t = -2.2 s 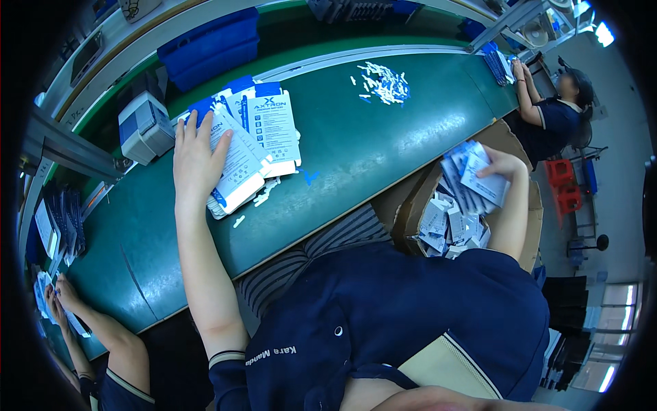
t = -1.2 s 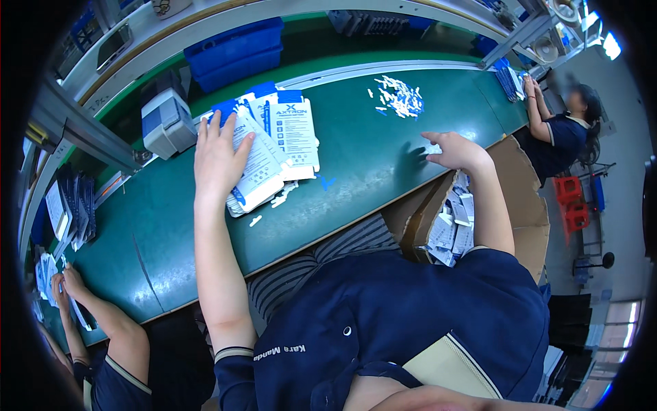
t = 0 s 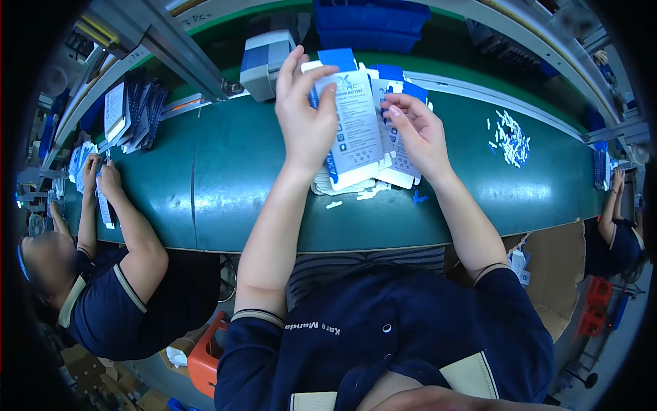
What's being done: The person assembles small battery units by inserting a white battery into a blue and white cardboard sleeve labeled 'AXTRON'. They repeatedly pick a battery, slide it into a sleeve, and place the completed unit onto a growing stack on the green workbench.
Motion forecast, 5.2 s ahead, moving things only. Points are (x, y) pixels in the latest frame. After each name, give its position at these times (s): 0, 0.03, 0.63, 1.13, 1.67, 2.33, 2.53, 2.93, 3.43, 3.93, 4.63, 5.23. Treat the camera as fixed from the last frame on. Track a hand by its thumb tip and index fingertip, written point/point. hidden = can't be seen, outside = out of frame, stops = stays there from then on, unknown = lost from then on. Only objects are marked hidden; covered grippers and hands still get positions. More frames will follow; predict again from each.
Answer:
blue and white AXTRON cardboard sleeve: (353, 120) (351, 119) (390, 135) (419, 147) (416, 118) (405, 123) (402, 129) (398, 131) (399, 129) (403, 126) (403, 129) (386, 123)
left hand: (333, 86)/(333, 68) (331, 85)/(329, 67) (359, 94)/(341, 70) (388, 108)/(371, 66) (374, 93)/(380, 79) (359, 108)/(364, 97) (373, 116)/(380, 100) (370, 116)/(377, 105) (367, 114)/(374, 100) (356, 109)/(351, 123) (350, 94)/(349, 107) (321, 78)/(332, 89)
right hand: (392, 108)/(384, 96) (392, 109)/(383, 97) (424, 109)/(368, 108) (449, 141)/(389, 125) (425, 135)/(429, 90) (421, 121)/(418, 83) (417, 123)/(413, 86) (412, 123)/(412, 88) (417, 120)/(418, 78) (418, 117)/(425, 76) (413, 128)/(427, 77) (407, 137)/(411, 84)

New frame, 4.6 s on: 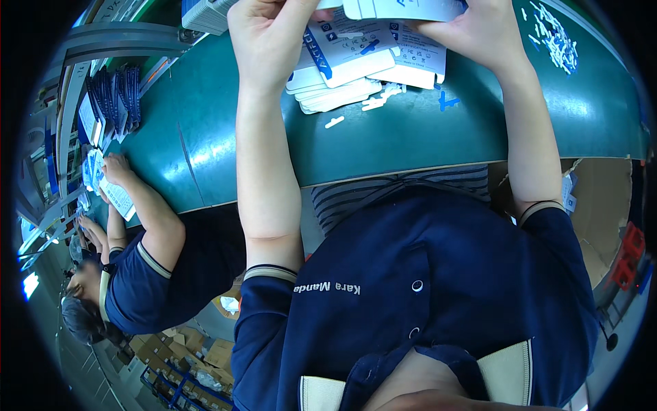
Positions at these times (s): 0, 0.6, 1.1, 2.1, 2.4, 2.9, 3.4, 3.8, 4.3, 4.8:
blue and white AXTRON cardboard sleeve: (398, 6) (371, 3) (407, 21) (394, 22) (399, 43) (378, 64) (382, 60) (383, 63) (386, 62) (390, 62)
left hand: outside outside outside (354, 5)/(368, 24) outside/(351, 16) outside outside (362, 6)/outside (364, 8)/outside (365, 10)/outside
right hand: (420, 8)/outside (414, 21)/outside outside outside outside outside (400, 2)/outside (395, 4)/outside (405, 4)/outside (406, 2)/outside

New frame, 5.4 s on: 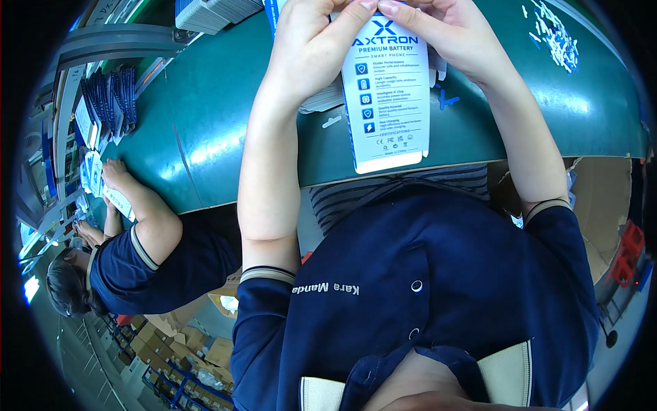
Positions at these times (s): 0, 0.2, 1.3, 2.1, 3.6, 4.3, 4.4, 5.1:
blue and white AXTRON cardboard sleeve: (387, 84) (383, 85) (379, 89) (380, 85) (365, 53) (388, 41) (388, 41) (399, 58)
left hand: (372, 3)/(362, 14) (372, 8)/(365, 16) (385, 33)/(382, 28) (382, 23)/(371, 23) outside outside outside outside
right hand: (385, 9)/(375, 12) (388, 13)/(388, 23) (399, 44)/(393, 40) (406, 28)/(397, 25) (386, 31)/outside outside outside outside

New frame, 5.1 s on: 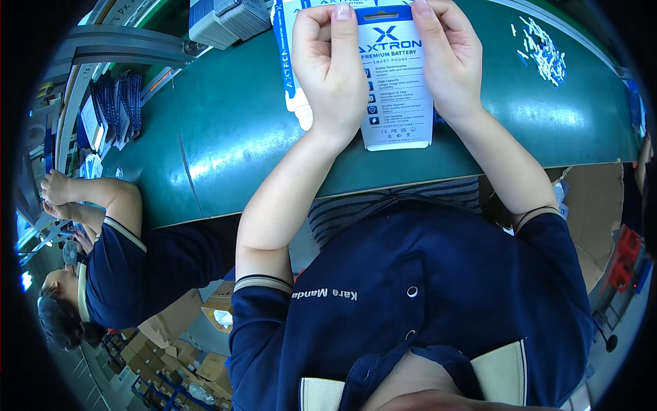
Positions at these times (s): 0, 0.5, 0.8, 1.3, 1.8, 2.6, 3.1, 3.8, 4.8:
blue and white AXTRON cardboard sleeve: (395, 79) (400, 93) (399, 96) (401, 94) (379, 57) (472, 33) (471, 39) stops
blue and white AXTRON cardboard sleeve: (334, 36) (334, 36) (334, 36) (334, 36) (334, 36) (334, 36) (327, 32) (368, 21) (420, 49)
left hand: (337, 17)/(346, 13) (348, 34)/(353, 26) (341, 21)/(347, 23) (398, 32)/(391, 16) outside (324, 26)/(281, 5) (293, 21)/(257, 11) outside outside
right hand: (419, 9)/(401, 9) (426, 27)/(418, 28) (421, 19)/(422, 31) (402, 10)/(406, 12) (370, 49)/(357, 18) (471, 16)/outside (426, 23)/(427, 0) (407, 15)/(381, 10) (469, 81)/(401, 23)

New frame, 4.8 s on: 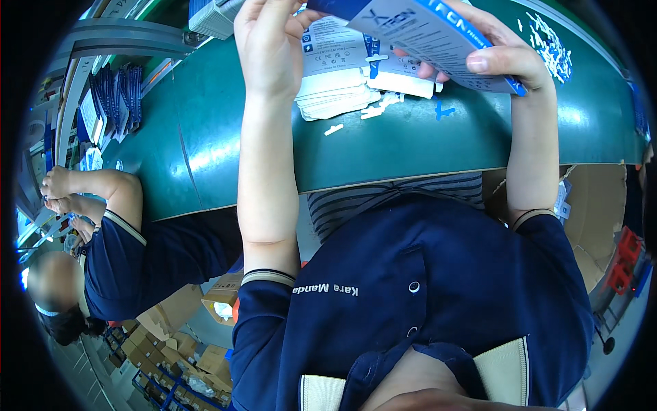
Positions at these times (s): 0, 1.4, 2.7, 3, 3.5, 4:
blue and white AXTRON cardboard sleeve: (426, 36) (398, 18) (435, 35) (416, 42) (393, 28) (400, 38)
left hand: outside (336, 11)/outside outside outside (369, 2)/(377, 4) (384, 11)/(395, 14)
right hand: (476, 72)/(406, 12) (450, 37)/outside (484, 27)/outside (452, 11)/outside (419, 14)/(382, 6) (427, 3)/outside

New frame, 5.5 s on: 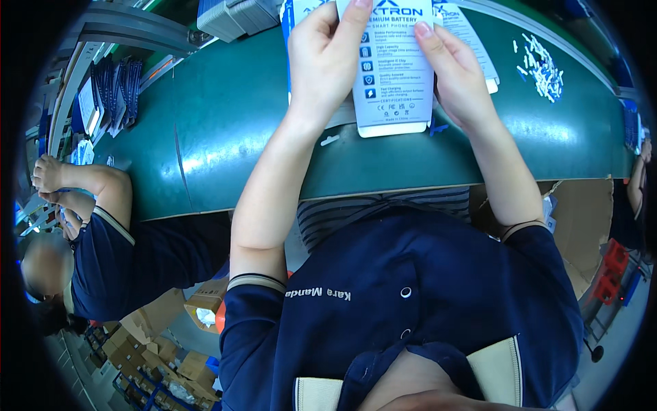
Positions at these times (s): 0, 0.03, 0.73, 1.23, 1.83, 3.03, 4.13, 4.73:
blue and white AXTRON cardboard sleeve: (391, 57) (392, 57) (407, 75) (409, 74) (406, 85) (401, 84) (389, 101) (387, 115)
left hand: outside/(377, 4) (363, 2)/(374, 2) (392, 25)/(379, 11) (399, 26)/(371, 13) (399, 36)/(384, 32) (404, 43)/(381, 40) (407, 43)/(393, 39) (407, 45)/(391, 56)
right hand: (421, 32)/(399, 26) (420, 32)/(398, 24) (437, 32)/(441, 15) (434, 30)/(452, 21) (414, 42)/(415, 9) (417, 37)/(412, 19) (416, 49)/(411, 44) (417, 57)/(406, 61)

